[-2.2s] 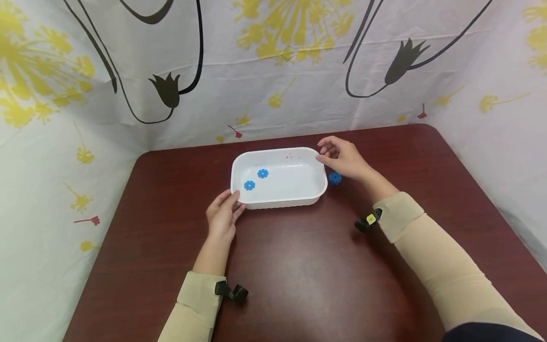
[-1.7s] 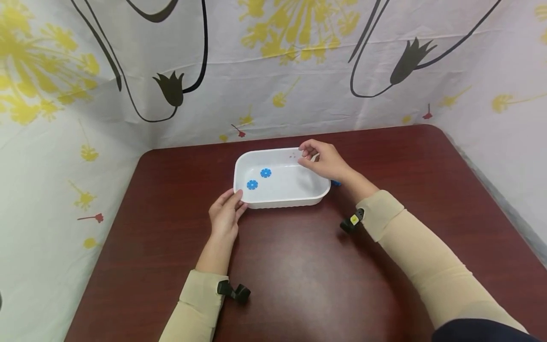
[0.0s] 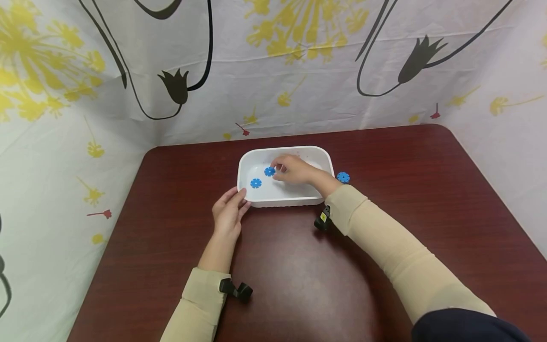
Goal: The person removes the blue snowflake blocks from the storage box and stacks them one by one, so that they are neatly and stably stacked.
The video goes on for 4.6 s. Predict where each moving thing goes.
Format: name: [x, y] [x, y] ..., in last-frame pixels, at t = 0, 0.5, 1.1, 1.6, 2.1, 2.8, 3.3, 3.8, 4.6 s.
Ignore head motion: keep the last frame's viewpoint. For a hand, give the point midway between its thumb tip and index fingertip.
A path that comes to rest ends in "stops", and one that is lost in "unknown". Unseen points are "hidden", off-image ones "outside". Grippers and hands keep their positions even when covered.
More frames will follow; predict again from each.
blue snowflake block: [269, 172] [270, 172] [280, 180] [285, 177] [285, 174] [291, 167] [304, 161] [320, 156] [340, 159]
right hand: [278, 173] [277, 179] [284, 182] [288, 179] [288, 176] [295, 171] [308, 163] [324, 158] [344, 161]

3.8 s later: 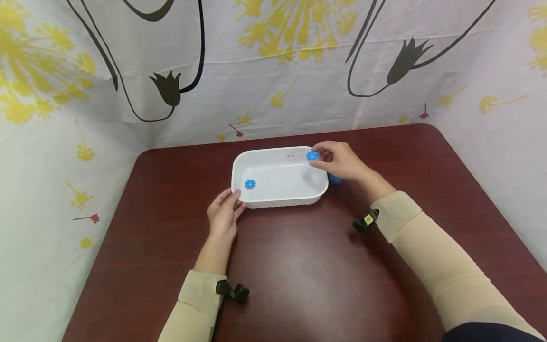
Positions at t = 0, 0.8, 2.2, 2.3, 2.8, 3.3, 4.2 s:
blue snowflake block: [313, 156] [333, 158] [336, 176] stops
right hand: [317, 158] [337, 160] [338, 162] [335, 158] [306, 158] [285, 170] [264, 182]

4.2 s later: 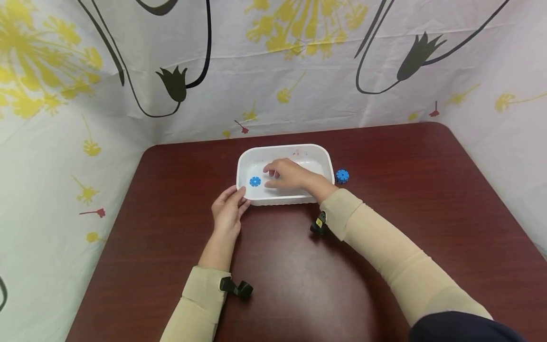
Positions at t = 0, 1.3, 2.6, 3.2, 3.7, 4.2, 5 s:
blue snowflake block: [255, 181] [269, 186] [276, 190] [281, 191] [287, 189] [289, 176] [307, 158]
right hand: [269, 180] [272, 188] [282, 192] [285, 191] [290, 191] [292, 179] [311, 161]

